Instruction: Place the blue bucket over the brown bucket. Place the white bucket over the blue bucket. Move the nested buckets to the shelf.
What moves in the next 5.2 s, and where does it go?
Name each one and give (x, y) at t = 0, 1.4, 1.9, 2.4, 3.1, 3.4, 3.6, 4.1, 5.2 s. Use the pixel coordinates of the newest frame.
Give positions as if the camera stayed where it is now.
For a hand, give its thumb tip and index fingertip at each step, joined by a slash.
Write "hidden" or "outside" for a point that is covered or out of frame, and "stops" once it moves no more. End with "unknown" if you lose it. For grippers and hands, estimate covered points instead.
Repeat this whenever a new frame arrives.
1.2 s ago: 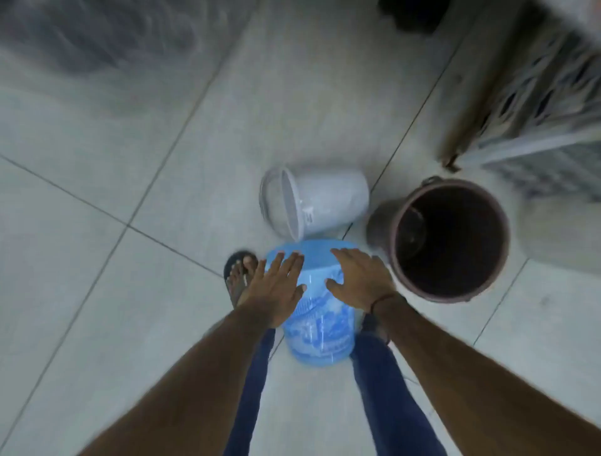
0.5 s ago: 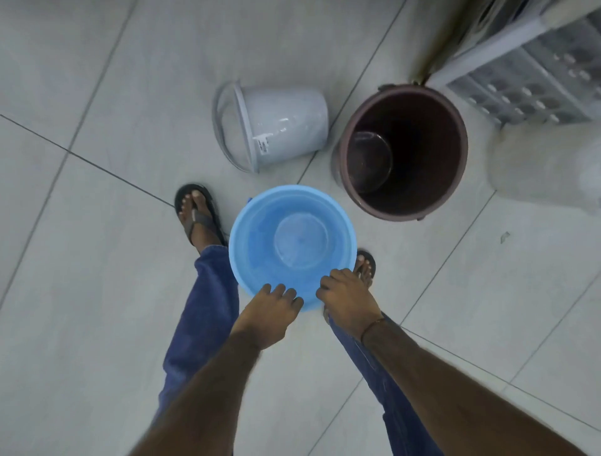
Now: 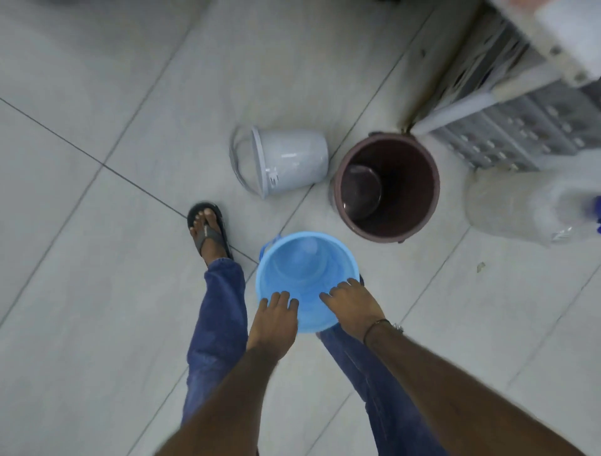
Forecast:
blue plastic bucket: (306, 278) (305, 281) (305, 281) (305, 281) (305, 281) (305, 282) (304, 287) (359, 273) (369, 208)
small white bucket: (288, 161) (261, 184) (257, 183) (268, 192) (309, 294) (305, 284) (303, 289) (349, 269) (366, 214)
left hand: (290, 319)/(290, 307) (229, 211)/(234, 206) (221, 174)/(211, 170) (213, 189)/(204, 170) (277, 305)/(258, 283) (276, 295)/(260, 284) (272, 301)/(256, 295) (336, 305)/(288, 274) (355, 208)/(316, 189)
right hand: (341, 305)/(327, 294) (276, 195)/(271, 196) (282, 177)/(291, 171) (327, 195)/(332, 183) (356, 316)/(363, 307) (343, 300)/(356, 287) (349, 309)/(361, 297) (477, 323)/(503, 297) (419, 209)/(428, 196)

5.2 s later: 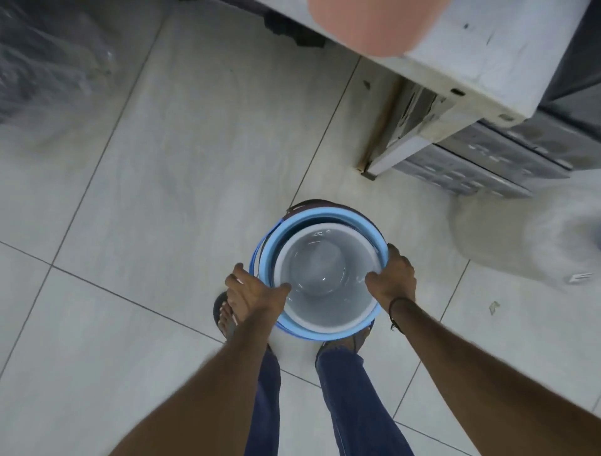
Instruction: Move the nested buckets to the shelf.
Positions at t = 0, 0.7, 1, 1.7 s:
blue plastic bucket: (322, 273) (186, 260) hidden hidden
small white bucket: (326, 275) (108, 295) hidden hidden
brown plastic bucket: (321, 259) (121, 313) hidden hidden
left hand: (290, 288)/(243, 271) outside unknown
right hand: (370, 276)/(381, 255) (225, 258)/(279, 211) unknown

